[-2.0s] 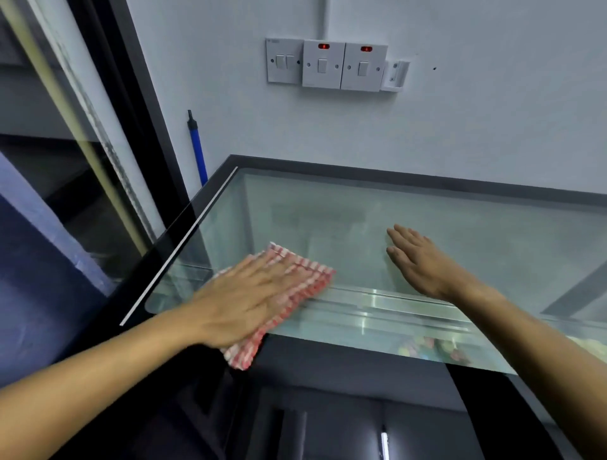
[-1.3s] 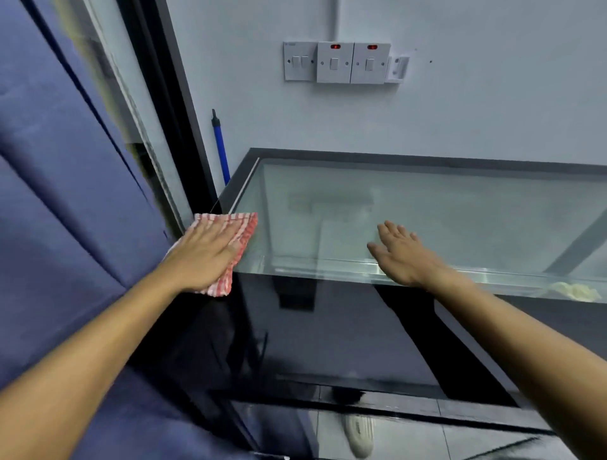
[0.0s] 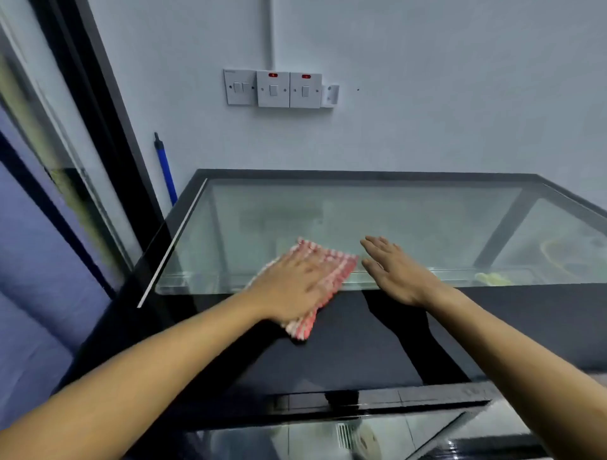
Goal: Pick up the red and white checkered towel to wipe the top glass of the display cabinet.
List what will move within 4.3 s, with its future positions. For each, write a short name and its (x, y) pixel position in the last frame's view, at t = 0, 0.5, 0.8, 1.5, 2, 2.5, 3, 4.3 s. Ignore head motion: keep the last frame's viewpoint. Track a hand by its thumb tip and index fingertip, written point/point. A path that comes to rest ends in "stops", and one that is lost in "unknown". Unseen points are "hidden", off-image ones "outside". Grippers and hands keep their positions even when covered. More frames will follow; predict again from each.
red and white checkered towel: (308, 282) (298, 218) (247, 206) (261, 187) (248, 197) (391, 238) (396, 194) (396, 187)
left hand: (328, 278)/(336, 252) (324, 206)/(308, 196) (266, 196)/(253, 186) (277, 176)/(269, 170) (263, 186)/(254, 179) (400, 240)/(411, 225) (413, 190)/(409, 180) (415, 183)/(412, 173)
right hand: (366, 260)/(364, 240) (382, 244)/(374, 222) (393, 239)/(385, 217) (393, 239)/(384, 216) (403, 237)/(388, 220) (463, 231)/(445, 217) (471, 232)/(450, 218) (494, 235)/(478, 223)

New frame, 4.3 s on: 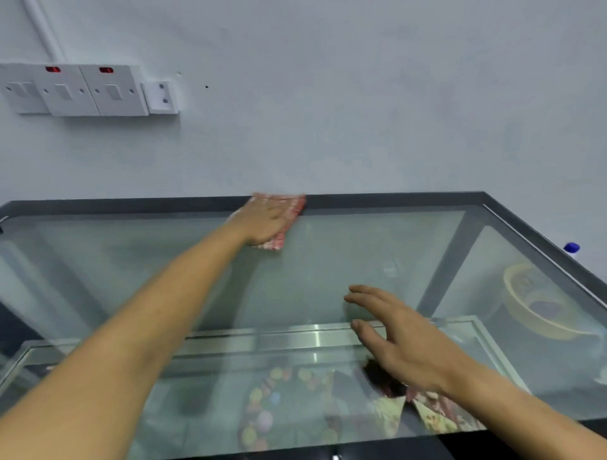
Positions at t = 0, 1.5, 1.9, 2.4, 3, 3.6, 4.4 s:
red and white checkered towel: (270, 219) (356, 246) (270, 219) (374, 300) (441, 251) (488, 239) (496, 229)
left hand: (293, 214)/(298, 198) (383, 243)/(375, 223) (288, 209)/(286, 193) (387, 297)/(386, 269) (466, 246)/(457, 228) (514, 240)/(507, 223) (525, 223)/(514, 208)
right hand: (355, 318)/(344, 291) (456, 290)/(432, 261) (468, 283)/(449, 254) (468, 283)/(451, 253) (493, 284)/(482, 275) (589, 310)/(552, 278) outside/(577, 296)

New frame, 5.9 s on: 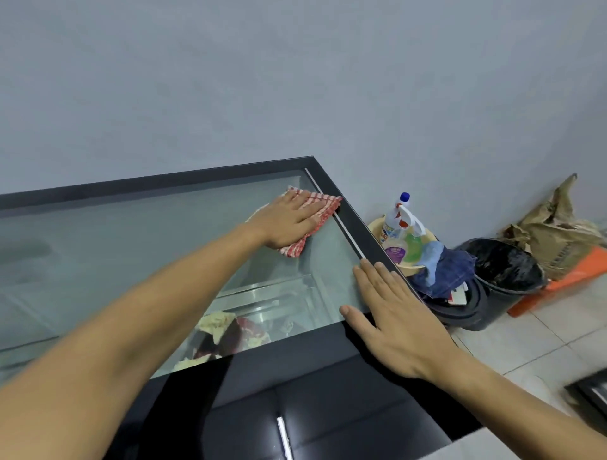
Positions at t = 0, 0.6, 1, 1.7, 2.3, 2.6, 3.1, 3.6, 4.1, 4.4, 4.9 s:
red and white checkered towel: (302, 218) (321, 251) (292, 393) outside (325, 405) (359, 356) (408, 390) (145, 357) outside outside outside
left hand: (319, 216)/(324, 197) (335, 249)/(347, 229) (310, 408)/(345, 365) outside/(236, 416) (367, 413)/(374, 353) (407, 352)/(392, 303) (456, 383)/(447, 331) (181, 328)/(167, 290) (18, 301)/(19, 275) (3, 380)/(30, 323) outside
right hand: (348, 301)/(359, 257) (368, 356)/(377, 317) (404, 361)/(392, 339) (394, 369)/(396, 342) (450, 374)/(416, 343) (496, 388)/(466, 341) (477, 321)/(446, 299) (356, 368)/(354, 309) (352, 376)/(349, 317) (83, 399)/(121, 323) (52, 394)/(86, 328)

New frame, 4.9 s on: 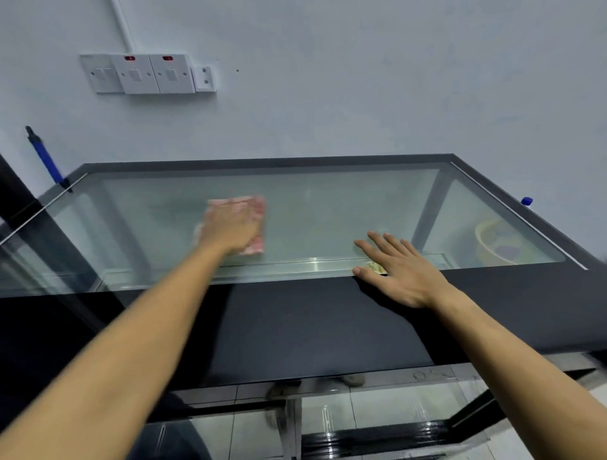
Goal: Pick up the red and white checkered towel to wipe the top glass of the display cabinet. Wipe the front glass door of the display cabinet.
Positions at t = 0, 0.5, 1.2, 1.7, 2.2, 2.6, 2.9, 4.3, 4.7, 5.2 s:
red and white checkered towel: (233, 226) (226, 273) (78, 267) outside outside outside outside outside outside outside
left hand: (261, 206)/(254, 200) (246, 263)/(255, 237) (103, 246)/(97, 231) outside outside outside outside outside outside outside
right hand: (357, 267)/(357, 238) (392, 253)/(395, 234) (236, 313)/(253, 281) (233, 307)/(249, 276) (231, 309)/(245, 282) (216, 311)/(238, 293) (85, 351)/(110, 321) outside (5, 431)/outside (28, 440)/(8, 433)

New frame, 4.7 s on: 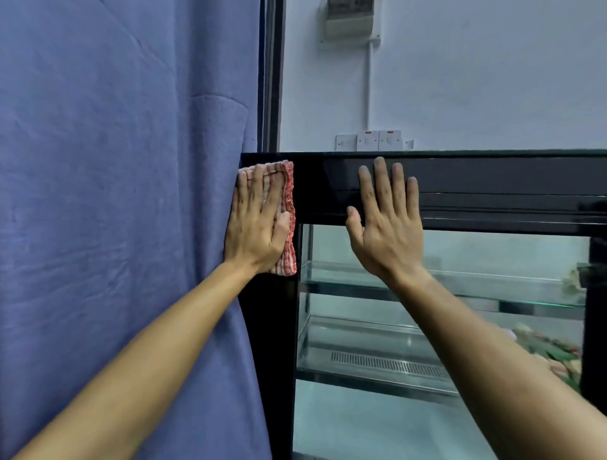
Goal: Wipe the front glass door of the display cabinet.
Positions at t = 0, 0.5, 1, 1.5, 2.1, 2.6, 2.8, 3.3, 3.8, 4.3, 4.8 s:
red and white checkered towel: (267, 217) (271, 223) (275, 216) (277, 212) (270, 247) (264, 324) (266, 307) (271, 320) (270, 337) (263, 429) outside
left hand: (282, 214)/(274, 174) (281, 220)/(288, 183) (291, 210)/(296, 174) (293, 203)/(295, 167) (283, 248)/(290, 212) (282, 321)/(285, 281) (281, 304)/(285, 264) (293, 320)/(286, 277) (291, 331)/(291, 297) (281, 427)/(286, 385) outside/(280, 421)
right hand: (354, 208)/(371, 168) (348, 241)/(365, 201) (347, 243)/(364, 201) (348, 243)/(363, 202) (349, 242)/(364, 201) (348, 241)/(363, 201) (348, 241)/(363, 201) (346, 242)/(362, 203) (346, 242)/(363, 201) (341, 275)/(355, 236) (328, 310)/(338, 271)

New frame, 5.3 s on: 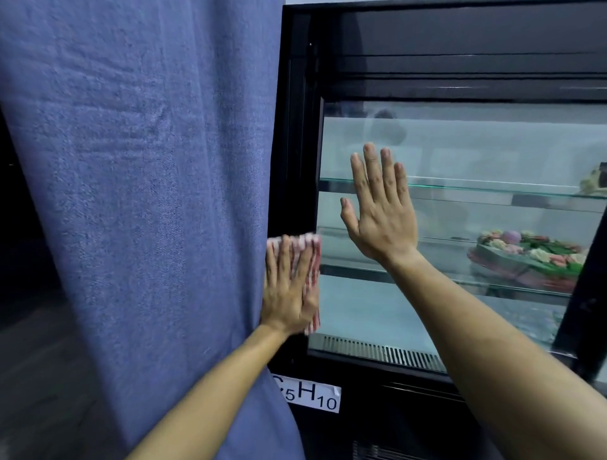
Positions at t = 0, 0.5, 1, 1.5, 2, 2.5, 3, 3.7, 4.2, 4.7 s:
red and white checkered towel: (293, 282) (297, 202) (340, 67) (342, 82) (346, 170) (335, 275) (345, 184) (348, 163) (385, 146) (386, 195)
left hand: (312, 281)/(304, 241) (316, 196)/(300, 153) (378, 60)/(366, 1) (376, 74)/(372, 19) (373, 165)/(367, 121) (352, 271)/(354, 238) (365, 176)/(362, 134) (367, 158)/(363, 115) (414, 141)/(415, 91) (404, 188)/(407, 146)
right hand: (349, 196)/(364, 154) (348, 195)/(364, 154) (403, 191)/(419, 148) (402, 193)/(419, 150) (414, 193)/(422, 149) (419, 194)/(427, 153) (419, 194)/(428, 153) (473, 190)/(497, 149) (494, 199)/(519, 158) (494, 200)/(518, 159)

